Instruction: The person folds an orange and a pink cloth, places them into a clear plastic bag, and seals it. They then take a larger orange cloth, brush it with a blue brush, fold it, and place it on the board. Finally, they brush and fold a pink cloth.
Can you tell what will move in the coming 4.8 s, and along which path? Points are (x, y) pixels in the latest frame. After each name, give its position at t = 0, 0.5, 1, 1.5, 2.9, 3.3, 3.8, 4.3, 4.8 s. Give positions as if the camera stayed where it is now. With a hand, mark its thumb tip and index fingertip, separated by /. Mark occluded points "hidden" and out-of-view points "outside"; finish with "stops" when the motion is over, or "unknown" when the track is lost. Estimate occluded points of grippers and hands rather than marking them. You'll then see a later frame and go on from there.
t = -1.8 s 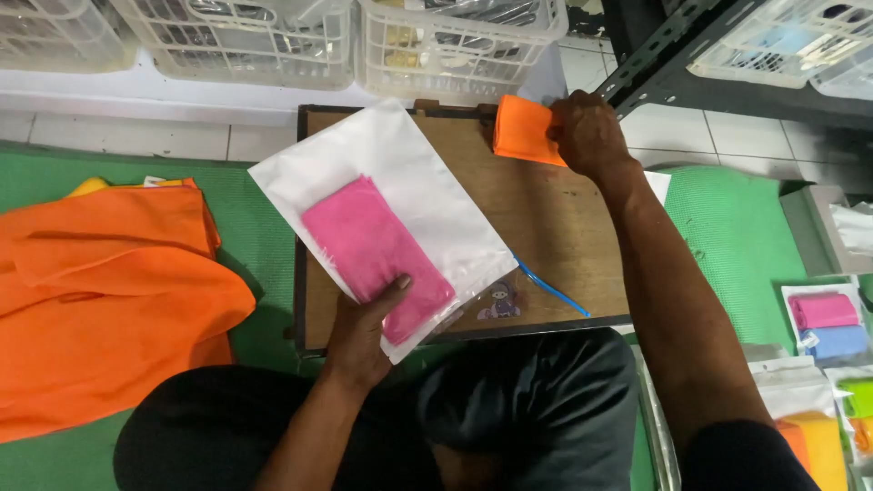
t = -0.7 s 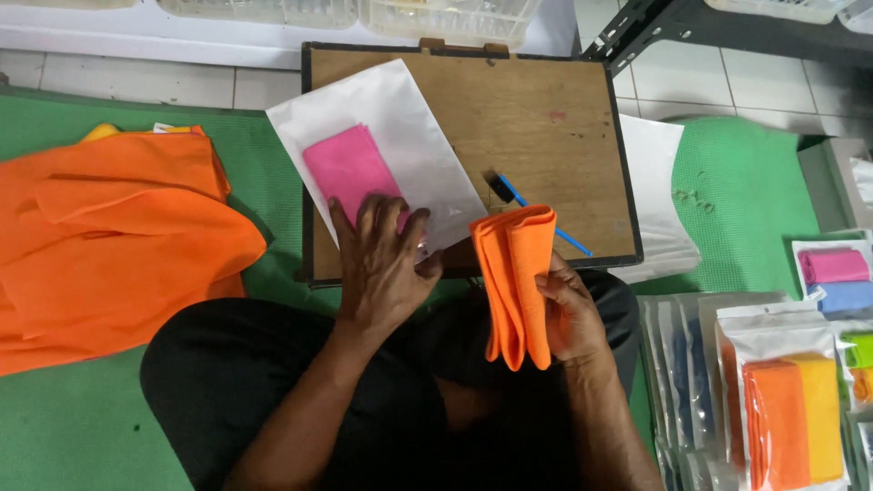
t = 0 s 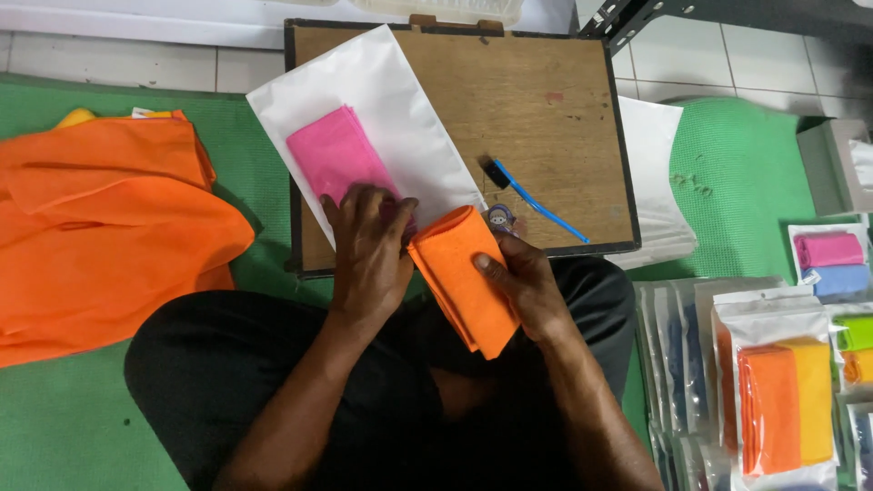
white and clear plastic zip bag: (368, 143) (363, 161) (363, 161) (363, 161) (363, 161) (369, 162) (375, 164) (351, 165) (343, 163)
folded pink cloth: (344, 168) (348, 190) (348, 190) (348, 190) (348, 190) (348, 190) (356, 192) (349, 186) (341, 188)
small folded orange cloth: (467, 278) (474, 286) (499, 317) (503, 319) (487, 307) (482, 287) (427, 288) (449, 214) (446, 200)
left hand: (408, 240)/(415, 204) (480, 274)/(445, 231) (470, 272)/(475, 259) (483, 295)/(481, 256) (478, 300)/(476, 273) (402, 258)/(405, 237) (401, 233)/(408, 223) (403, 252)/(407, 205) (398, 256)/(388, 202)
right hand: (474, 263)/(470, 250) (490, 284)/(492, 251) (494, 284)/(500, 288) (514, 332)/(508, 286) (503, 344)/(510, 308) (490, 316)/(491, 282) (450, 313)/(429, 294) (455, 253)/(453, 211) (465, 218)/(453, 186)

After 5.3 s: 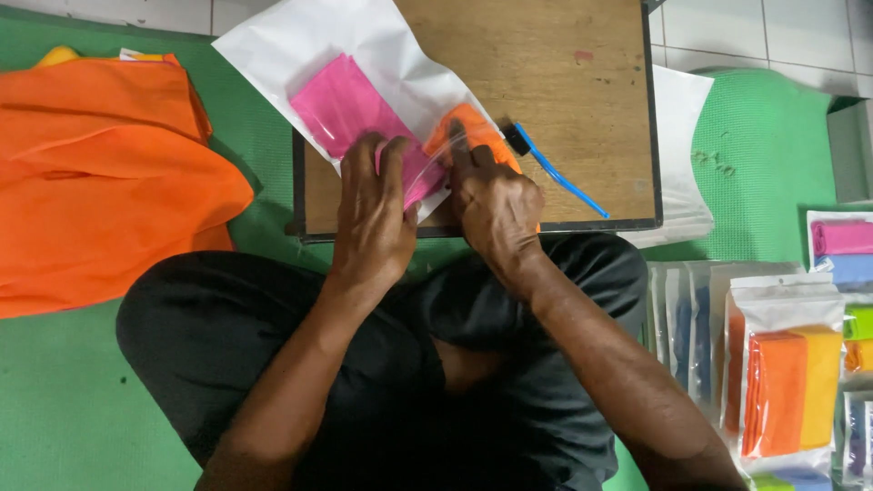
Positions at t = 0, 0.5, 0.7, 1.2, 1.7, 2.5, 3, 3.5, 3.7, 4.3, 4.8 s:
white and clear plastic zip bag: (363, 90) (356, 97) (353, 91) (353, 97) (361, 103) (362, 104) (354, 93) (352, 95) (354, 96) (355, 95) (350, 103)
folded pink cloth: (363, 127) (357, 129) (357, 126) (353, 127) (362, 132) (354, 131) (355, 129) (353, 128) (351, 129) (352, 130) (363, 145)
small folded orange cloth: (479, 153) (477, 150) (472, 140) (468, 148) (466, 144) (469, 182) (460, 164) (467, 174) (470, 179) (467, 157) (475, 141)
blue brush with black bristles: (557, 175) (557, 175) (557, 175) (557, 175) (557, 175) (557, 175) (557, 175) (557, 175) (557, 175) (542, 148) (564, 179)
left hand: (413, 211)/(409, 145) (421, 197)/(402, 139) (413, 203)/(403, 136) (413, 209)/(405, 138) (412, 212)/(418, 149) (424, 185)/(418, 149) (411, 206)/(417, 153) (420, 189)/(414, 145) (436, 180)/(414, 147) (431, 184)/(415, 152) (408, 166)/(398, 125)
right hand: (461, 165)/(462, 156) (461, 158)/(466, 162) (454, 144)/(455, 149) (442, 172)/(441, 146) (444, 190)/(421, 144) (491, 188)/(510, 183) (489, 161)/(492, 155) (479, 182)/(496, 169) (487, 192)/(498, 180) (513, 159)/(540, 122) (432, 193)/(438, 198)

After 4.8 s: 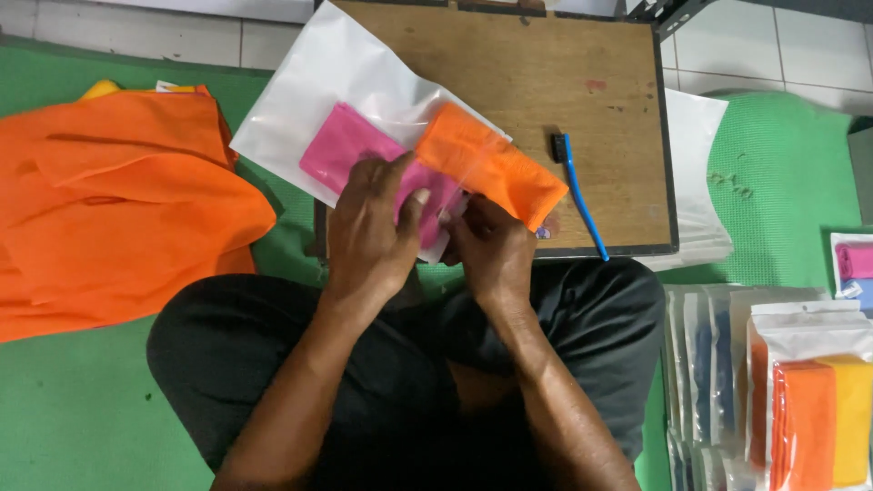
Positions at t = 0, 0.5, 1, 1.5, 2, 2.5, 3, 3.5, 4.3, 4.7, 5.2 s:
white and clear plastic zip bag: (368, 134) (381, 146) (397, 159) (391, 165) (399, 133) (386, 141) (408, 128) (410, 117) (395, 118) (389, 85) (401, 93)
folded pink cloth: (381, 173) (401, 191) (426, 174) (465, 181) (481, 189) (480, 192) (498, 209) (467, 201) (451, 196) (428, 170) (423, 155)
small folded orange cloth: (488, 165) (495, 157) (498, 139) (498, 139) (498, 139) (501, 130) (526, 152) (512, 151) (495, 144) (487, 128) (482, 121)
left hand: (424, 193)/(414, 154) (360, 89)/(343, 51) (321, 102)/(294, 82) (320, 105)/(288, 85) (380, 69)/(336, 22) (470, 137)/(462, 85) (530, 175)/(492, 122) (488, 155)/(490, 139) (477, 150)/(485, 138) (480, 157)/(487, 139) (471, 168)/(472, 151)
right hand: (447, 217)/(453, 222) (463, 211)/(467, 193) (498, 190)/(490, 171) (532, 197)/(517, 182) (574, 163)/(572, 139) (507, 134)/(518, 92) (544, 155)/(544, 117) (509, 192)/(542, 160) (507, 181)/(514, 168) (497, 170)/(503, 160) (477, 174)/(496, 149)

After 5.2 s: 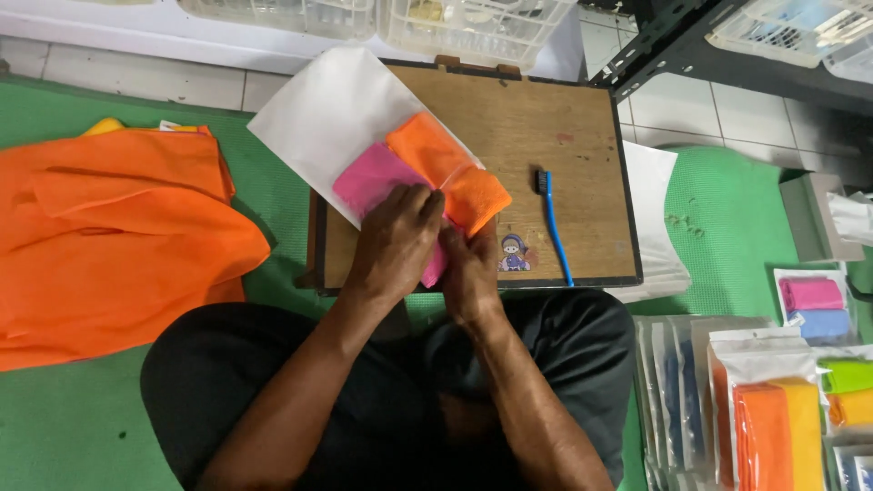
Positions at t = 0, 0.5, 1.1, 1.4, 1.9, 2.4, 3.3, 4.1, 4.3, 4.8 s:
white and clear plastic zip bag: (368, 147) (385, 144) (400, 151) (384, 139) (403, 167) (414, 192) (409, 196) (402, 206) (402, 203) (394, 202)
folded pink cloth: (390, 205) (399, 190) (397, 180) (386, 164) (386, 157) (388, 185) (387, 190) (378, 197) (379, 196) (369, 196)
small folded orange cloth: (447, 172) (454, 169) (457, 165) (448, 150) (438, 131) (437, 153) (433, 162) (432, 177) (432, 175) (423, 172)
left hand: (437, 216)/(437, 200) (418, 218)/(418, 198) (419, 209)/(420, 193) (434, 222)/(441, 213) (454, 255)/(457, 255) (369, 174)/(359, 132) (390, 182)/(359, 139) (408, 202)/(367, 143) (400, 204)/(368, 142) (394, 202)/(376, 142)
right hand: (443, 222)/(460, 198) (444, 210)/(459, 197) (445, 203)/(457, 188) (447, 206)/(445, 190) (448, 187)/(436, 186) (415, 202)/(434, 208) (420, 239)/(424, 241) (451, 280)/(453, 240) (456, 276)/(456, 272) (442, 287)/(434, 230)

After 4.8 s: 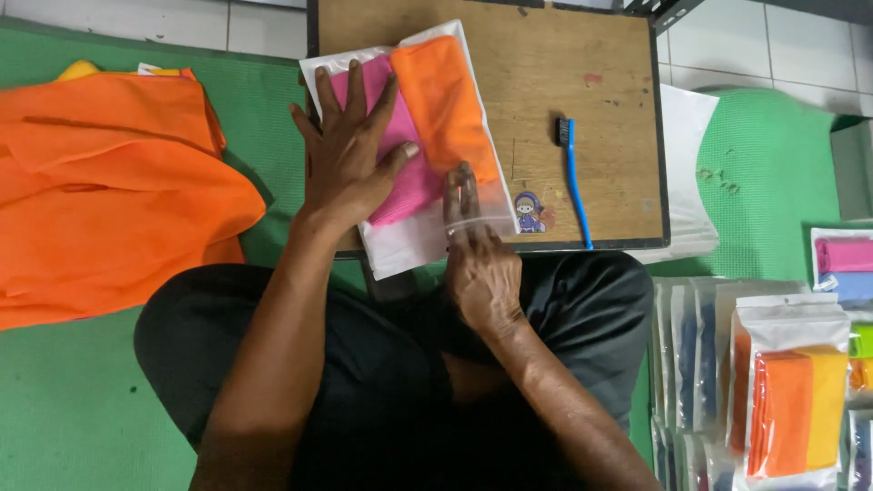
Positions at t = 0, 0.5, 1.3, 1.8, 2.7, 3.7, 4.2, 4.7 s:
white and clear plastic zip bag: (411, 149) (409, 153) (410, 161) (419, 143) outside outside outside outside
folded pink cloth: (383, 140) (384, 145) (381, 150) (400, 140) (590, 36) outside outside (438, 5)
small folded orange cloth: (445, 112) (442, 121) (445, 112) (445, 112) outside outside outside (343, 9)
left hand: (411, 149)/(391, 79) (409, 146)/(387, 79) (397, 128)/(378, 79) (391, 117)/(353, 67) (530, 66)/outside outside outside outside
right hand: (461, 243)/(454, 181) (465, 257)/(470, 256) (431, 257)/(391, 212) (459, 251)/(452, 216) outside outside outside outside

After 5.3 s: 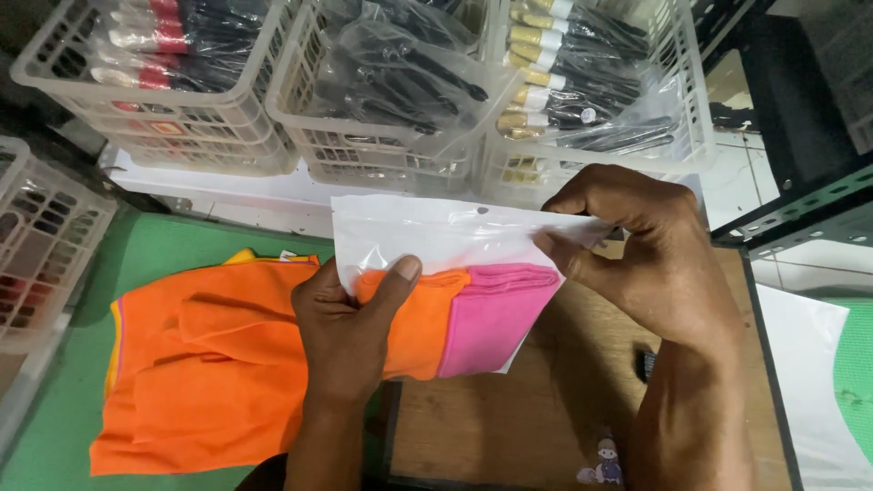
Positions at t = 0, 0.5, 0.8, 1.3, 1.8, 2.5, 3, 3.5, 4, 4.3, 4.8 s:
white and clear plastic zip bag: (447, 284) (445, 285) (451, 290) (448, 330) (464, 334) (475, 338) (485, 345) (497, 351) (504, 360) (515, 368) (525, 372)
folded pink cloth: (494, 319) (487, 319) (493, 324) (484, 368) (489, 378) (494, 382) (504, 392) (515, 399) (515, 407) (525, 417) (533, 423)
small folded orange cloth: (412, 323) (413, 323) (418, 328) (415, 367) (425, 367) (437, 366) (452, 372) (464, 375) (467, 380) (478, 387) (485, 392)
left hand: (406, 269)/(396, 280) (407, 272)/(402, 273) (412, 279)/(407, 278) (417, 323)/(413, 309) (437, 312)/(434, 307) (450, 311)/(449, 311) (463, 314)/(462, 317) (477, 322)/(469, 325) (484, 327)/(458, 355) (495, 334)/(460, 371) (498, 339)/(472, 361)
right hand: (538, 246)/(546, 227) (532, 264)/(530, 221) (524, 253)/(531, 231) (522, 301)/(528, 280) (519, 294)/(519, 271) (515, 295)/(507, 268) (502, 301)/(501, 262) (504, 295)/(500, 267) (492, 290)/(496, 272) (490, 293)/(494, 271) (488, 287)/(492, 266)

